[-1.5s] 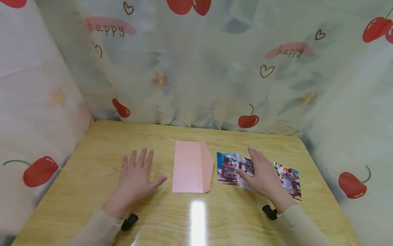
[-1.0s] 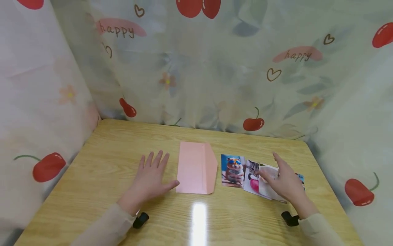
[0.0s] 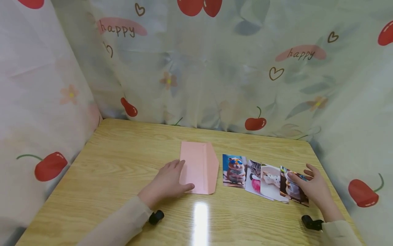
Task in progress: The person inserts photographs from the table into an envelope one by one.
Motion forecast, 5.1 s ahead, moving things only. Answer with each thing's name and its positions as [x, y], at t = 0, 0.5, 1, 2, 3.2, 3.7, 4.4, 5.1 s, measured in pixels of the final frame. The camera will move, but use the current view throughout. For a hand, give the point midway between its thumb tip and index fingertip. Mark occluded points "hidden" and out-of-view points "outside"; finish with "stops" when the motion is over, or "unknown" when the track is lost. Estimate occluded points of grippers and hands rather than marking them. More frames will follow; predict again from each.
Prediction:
pink envelope: [198, 167] [199, 165] [196, 169] [196, 169] [189, 164] [190, 158] [191, 158] [191, 154]
photo of hamster in white outfit: [295, 187] [294, 186] [292, 186] [292, 186] [293, 171] [268, 154] [232, 149] [213, 158]
left hand: [189, 170] [202, 175] [196, 178] [189, 168] [177, 168] [176, 162] [179, 161] [181, 161]
right hand: [295, 167] [298, 171] [295, 173] [296, 177] [298, 165] [272, 150] [236, 146] [219, 157]

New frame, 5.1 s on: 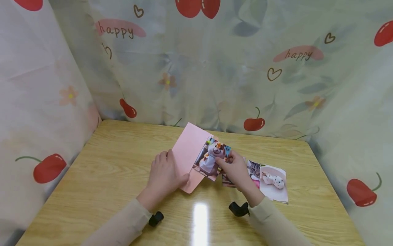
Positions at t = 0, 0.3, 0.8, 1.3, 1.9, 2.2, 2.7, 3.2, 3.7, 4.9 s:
photo of hamster in white outfit: [212, 158] [208, 159] [208, 164] [207, 162] [202, 161] [199, 158] [199, 157] [198, 160] [194, 158] [189, 157]
right hand: [218, 158] [212, 157] [211, 165] [213, 159] [210, 154] [205, 149] [204, 148] [200, 149] [201, 150] [263, 160]

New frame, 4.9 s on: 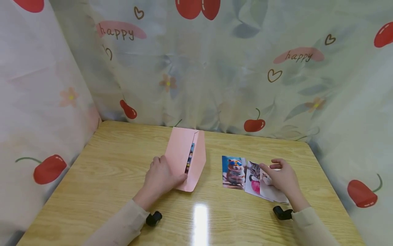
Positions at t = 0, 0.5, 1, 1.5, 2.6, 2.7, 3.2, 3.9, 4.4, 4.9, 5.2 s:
photo of white kittens: [270, 185] [270, 185] [272, 185] [272, 185] [267, 170] [264, 165] [243, 153] [219, 152] [210, 162] [203, 165] [201, 164]
right hand: [264, 161] [272, 165] [274, 169] [274, 170] [272, 156] [270, 153] [253, 145] [231, 144] [222, 152] [213, 154] [210, 155]

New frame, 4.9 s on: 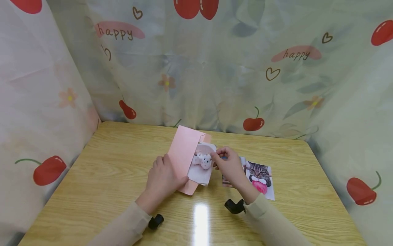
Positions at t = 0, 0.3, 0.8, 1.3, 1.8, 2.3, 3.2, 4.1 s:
photo of white kittens: [202, 163] [200, 163] [199, 164] [195, 165] [194, 162] stops
right hand: [212, 153] [209, 154] [205, 155] [199, 157] [202, 156] [218, 153] [260, 162] [261, 165]

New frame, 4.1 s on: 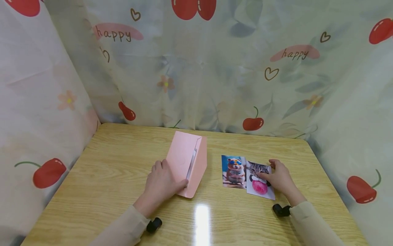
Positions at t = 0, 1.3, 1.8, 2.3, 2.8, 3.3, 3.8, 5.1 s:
photo of tabby cat with pink ball: [260, 180] [256, 165] [240, 155] [223, 154] [216, 159] [208, 166] [207, 170] [203, 168]
right hand: [261, 165] [257, 152] [245, 146] [231, 148] [224, 150] [216, 157] [215, 160] [211, 156]

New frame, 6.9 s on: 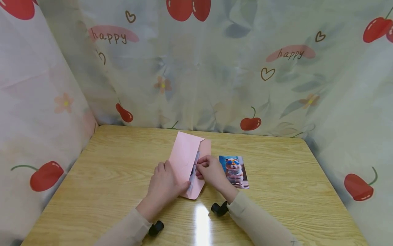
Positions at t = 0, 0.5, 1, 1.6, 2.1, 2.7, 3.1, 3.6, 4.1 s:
blue photo of hamster in sunglasses: [234, 172] [234, 172] [234, 172] [234, 172] [232, 173] [231, 173] [231, 173] [232, 168] [229, 149]
right hand: [197, 163] [210, 156] [229, 152] [234, 154] [235, 156] [234, 156] [237, 153] [239, 151] [243, 138]

